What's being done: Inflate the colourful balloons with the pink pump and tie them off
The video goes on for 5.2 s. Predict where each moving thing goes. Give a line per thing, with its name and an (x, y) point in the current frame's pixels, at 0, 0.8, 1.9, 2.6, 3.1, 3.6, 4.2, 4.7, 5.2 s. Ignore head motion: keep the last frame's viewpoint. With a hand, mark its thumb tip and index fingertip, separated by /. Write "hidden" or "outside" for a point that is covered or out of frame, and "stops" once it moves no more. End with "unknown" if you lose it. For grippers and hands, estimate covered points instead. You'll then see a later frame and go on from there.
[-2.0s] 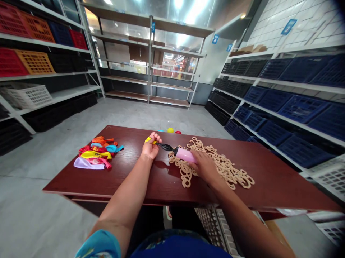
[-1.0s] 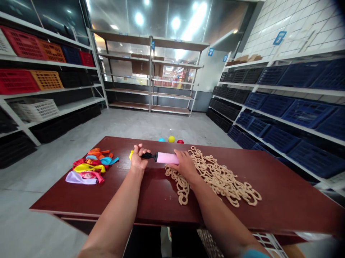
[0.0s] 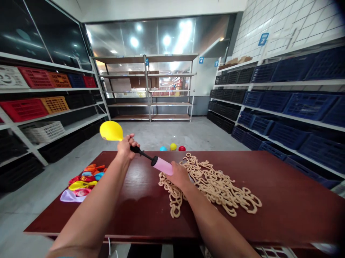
yellow balloon: (111, 131) (102, 107) (105, 102) (105, 102) (130, 121) (100, 100) (134, 124) (93, 100) (128, 121)
left hand: (131, 135)/(132, 135) (123, 118)/(127, 117) (129, 121)/(126, 121) (130, 122)/(127, 121) (147, 138)/(144, 138) (127, 121)/(125, 122) (149, 139)/(146, 142) (124, 122)/(121, 123) (148, 137)/(144, 141)

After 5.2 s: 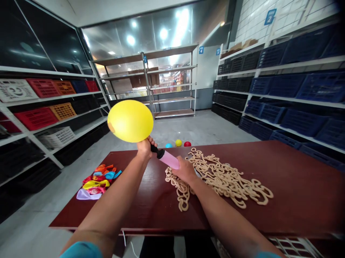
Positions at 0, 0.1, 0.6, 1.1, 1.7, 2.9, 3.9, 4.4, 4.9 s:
yellow balloon: (130, 121) (122, 118) (105, 109) (117, 115) (122, 118) (134, 121) (132, 117) (79, 104) (123, 122)
left hand: (151, 135)/(148, 139) (144, 132)/(141, 136) (136, 127)/(133, 129) (141, 132)/(138, 134) (147, 135)/(145, 137) (153, 139)/(150, 142) (153, 137)/(150, 140) (125, 128)/(122, 128) (150, 139)/(147, 141)

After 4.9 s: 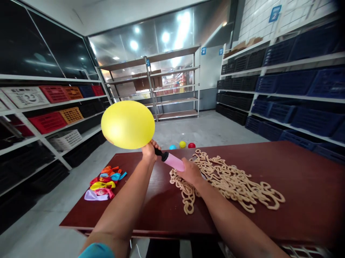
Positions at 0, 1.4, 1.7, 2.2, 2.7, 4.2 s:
yellow balloon: (128, 125) (88, 116) (118, 127) (104, 118) (129, 127) (132, 138)
pink hand pump: (174, 161) (173, 162) (174, 163) (173, 163) (173, 164) (190, 172)
left hand: (154, 141)/(151, 143) (129, 134)/(126, 134) (148, 141)/(146, 143) (136, 136)/(133, 137) (152, 142)/(150, 145) (161, 153)/(158, 153)
right hand: (179, 170)/(182, 163) (179, 170)/(181, 163) (179, 171)/(182, 165) (180, 170)/(181, 163) (179, 171)/(182, 166) (174, 173)/(171, 160)

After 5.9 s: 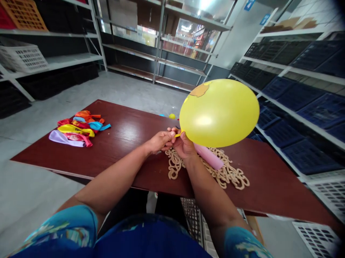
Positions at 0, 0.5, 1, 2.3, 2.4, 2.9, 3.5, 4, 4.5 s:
yellow balloon: (219, 113) (154, 90) (172, 92) (167, 112) (170, 111) (171, 111) (170, 103) (174, 109) (154, 103)
beige plastic hook: hidden (174, 139) (180, 135) (168, 138) (168, 138) (165, 137) (173, 134) (143, 122) (165, 131)
left hand: (176, 134)/(173, 142) (155, 121)/(155, 122) (155, 119)/(153, 122) (171, 135)/(172, 136) (172, 136)/(172, 136) (168, 135)/(168, 135) (166, 130)/(166, 134) (167, 134)/(165, 136) (166, 131)/(166, 129)
right hand: (180, 132)/(174, 135) (167, 141)/(167, 139) (178, 133)/(176, 134) (172, 137)/(171, 137) (172, 137)/(171, 138) (171, 138)/(168, 136) (176, 134)/(179, 139) (152, 118)/(152, 122) (165, 131)/(164, 130)

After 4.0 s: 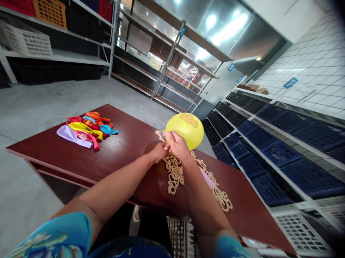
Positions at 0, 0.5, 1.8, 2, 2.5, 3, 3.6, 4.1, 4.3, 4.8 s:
yellow balloon: (185, 130) (168, 121) (184, 127) (176, 125) (173, 127) (180, 128) (177, 127) (177, 129) (179, 129) (184, 127)
beige plastic hook: (160, 135) (172, 146) (172, 148) (171, 147) (170, 148) (172, 148) stops
left hand: (172, 150)/(171, 151) (175, 147)/(175, 145) (170, 146)/(171, 150) (170, 146)/(170, 149) (168, 146)/(169, 148) (170, 146)/(169, 150) (169, 144)/(168, 149) (171, 147)/(171, 151) stops
right hand: (170, 134)/(167, 137) (172, 146)/(170, 145) (174, 151)/(172, 149) (172, 152)/(170, 153) (171, 153)/(170, 152) (174, 150)/(171, 153) (174, 152)/(170, 150) (174, 150)/(174, 145) (175, 149)/(173, 148) (174, 150)/(174, 151)

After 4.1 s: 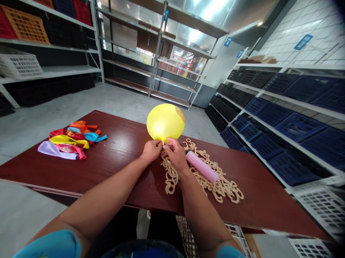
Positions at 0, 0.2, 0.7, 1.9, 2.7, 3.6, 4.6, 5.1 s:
yellow balloon: (165, 123) (168, 122) (172, 119) (166, 120) (166, 122) (158, 126) (155, 112) hidden
beige plastic hook: (163, 145) (164, 145) (163, 146) (164, 145) (165, 146) (170, 150) hidden hidden
orange balloon: (79, 125) (79, 125) (79, 125) (79, 125) (79, 125) (79, 125) (79, 125) (90, 122)
left hand: (163, 143)/(164, 148) (164, 143)/(165, 147) (163, 144)/(164, 149) (163, 143)/(164, 147) (165, 143)/(164, 149) (173, 150)/(169, 157) (153, 131)/(151, 131) unknown
right hand: (165, 147)/(165, 141) (166, 145)/(165, 145) (164, 147)/(166, 147) (167, 143)/(165, 145) (169, 144)/(168, 144) (177, 141)/(174, 142) (164, 146)/(162, 144) (163, 147)/(161, 146)

